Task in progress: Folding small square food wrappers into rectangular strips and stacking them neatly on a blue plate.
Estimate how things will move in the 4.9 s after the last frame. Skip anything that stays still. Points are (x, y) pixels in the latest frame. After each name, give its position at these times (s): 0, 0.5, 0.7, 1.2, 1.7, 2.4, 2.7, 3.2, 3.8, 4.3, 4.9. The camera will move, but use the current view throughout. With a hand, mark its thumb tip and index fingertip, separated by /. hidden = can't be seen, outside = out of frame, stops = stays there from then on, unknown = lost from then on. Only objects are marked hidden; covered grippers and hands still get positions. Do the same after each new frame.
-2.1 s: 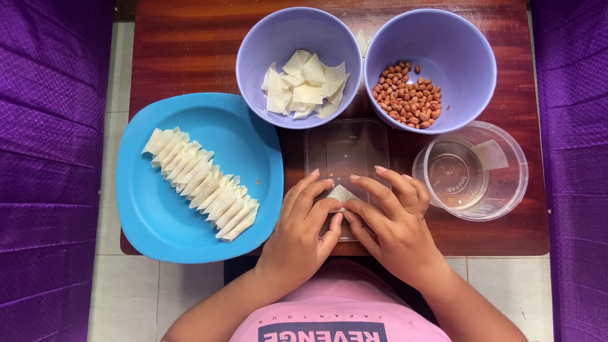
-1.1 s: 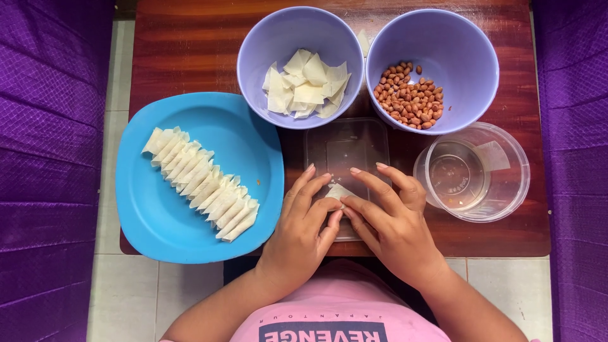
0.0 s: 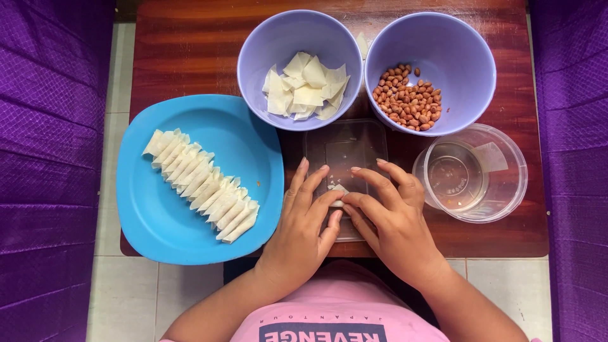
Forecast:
left hand: (336, 212)/(343, 194) (335, 211)/(337, 197) (334, 210)/(337, 200) (334, 212)/(338, 193) (338, 213)/(339, 204) (342, 221)/(346, 208) stops
right hand: (348, 206)/(347, 198) (346, 204)/(344, 195) (347, 203)/(347, 195) (346, 204)/(345, 197) (348, 213)/(346, 204) (351, 213)/(348, 204) (448, 226)/(458, 203) (448, 207)/(456, 193) (386, 217)/(367, 199) (362, 211)/(347, 204) (364, 214)/(344, 202)

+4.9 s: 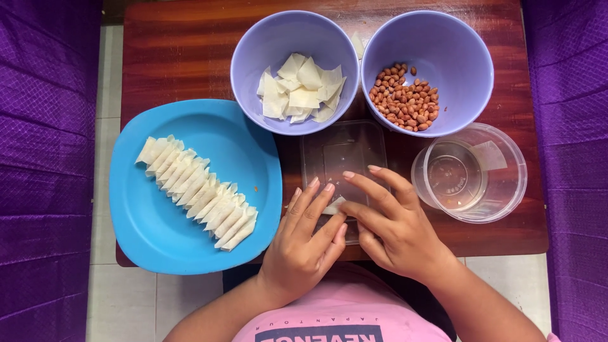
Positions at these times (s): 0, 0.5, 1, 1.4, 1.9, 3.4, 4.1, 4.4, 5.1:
small white square food wrapper: (336, 207) (337, 207) (336, 207) (334, 208) (338, 205) (340, 210) (340, 212) (341, 219) (337, 223)
right hand: (364, 218)/(343, 206) (352, 211)/(345, 203) (361, 215)/(343, 203) (353, 221)/(342, 202) (347, 215)/(349, 206) (350, 214)/(348, 207) (353, 215)/(352, 207) (355, 222)/(353, 213) (355, 225)/(348, 214)

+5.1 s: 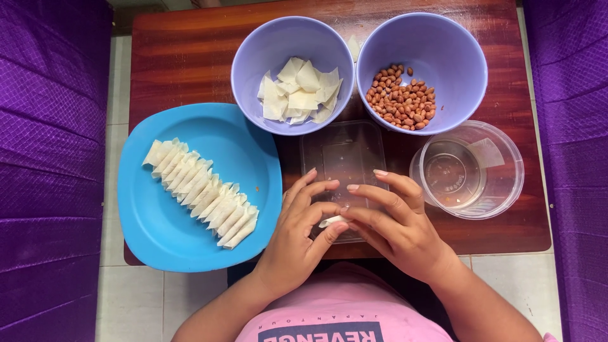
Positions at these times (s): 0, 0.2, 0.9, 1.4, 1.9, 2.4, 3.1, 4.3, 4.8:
small white square food wrapper: (334, 220) (333, 219) (334, 219) (339, 221) (335, 241) (250, 265) (202, 217) hidden hidden
left hand: (344, 224)/(346, 213) (340, 222)/(345, 216) (342, 223)/(347, 216) (345, 232)/(346, 204) (331, 248)/(329, 237) (246, 269)/(245, 266) (199, 221)/(199, 221) (240, 146)/(236, 139) (292, 98)/(285, 99)
right hand: (352, 222)/(346, 211) (352, 224)/(344, 211) (353, 225)/(346, 212) (357, 228)/(351, 218) (345, 246)/(341, 234) (262, 269)/(254, 256) (208, 217)/(205, 211) (326, 114)/(318, 107) (323, 110)/(325, 100)

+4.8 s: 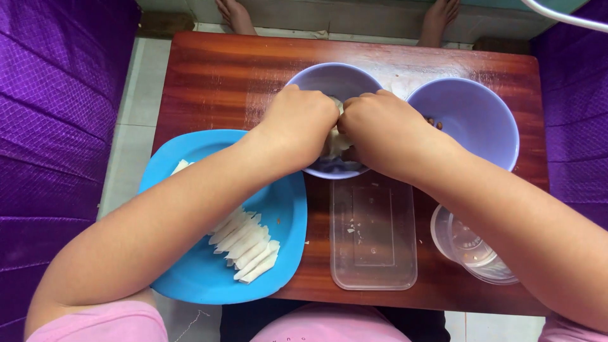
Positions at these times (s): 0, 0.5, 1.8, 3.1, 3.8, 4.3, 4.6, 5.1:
small white square food wrapper: hidden (337, 132) (380, 237) (374, 242) stops
left hand: (324, 133)/(317, 134) (333, 125)/(323, 141) (370, 265)/(376, 245) (427, 160)/(420, 165) (416, 127)/(409, 141) (424, 133)/(411, 145) (420, 126)/(412, 147) (421, 127)/(413, 146)
right hand: (354, 151)/(358, 141) (347, 132)/(342, 135) (386, 272)/(382, 255) (474, 172)/(468, 160) (446, 156)/(435, 156) (454, 156)/(455, 163) (458, 154)/(447, 161) (451, 151)/(445, 155)

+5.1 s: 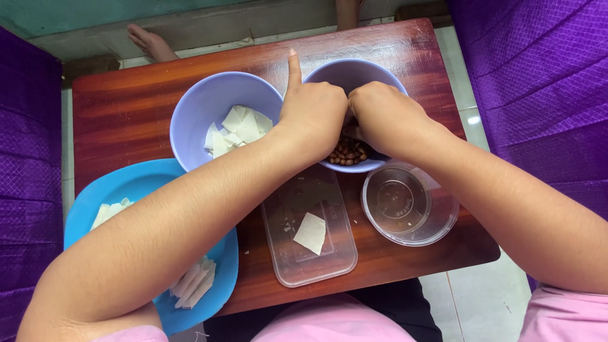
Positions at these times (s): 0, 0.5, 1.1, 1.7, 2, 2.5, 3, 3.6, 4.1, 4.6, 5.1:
left hand: (328, 111)/(328, 131) (327, 124)/(329, 141) (310, 283)/(314, 253) (304, 244)/(311, 232) (303, 247)/(311, 235) (309, 252)/(313, 243) (311, 254)/(310, 253) (308, 250)/(310, 239) (306, 251)/(311, 241) (308, 253)/(310, 244) (302, 251)/(308, 244)
right hand: (363, 127)/(360, 132) (356, 133)/(349, 125) (321, 255)/(321, 253) (319, 249)/(315, 245) (319, 252)/(316, 246) (319, 250)/(315, 244) (320, 249)/(318, 247) (318, 249)/(316, 243) (316, 254)/(313, 247) (319, 250)/(315, 245) (319, 250)/(315, 245)

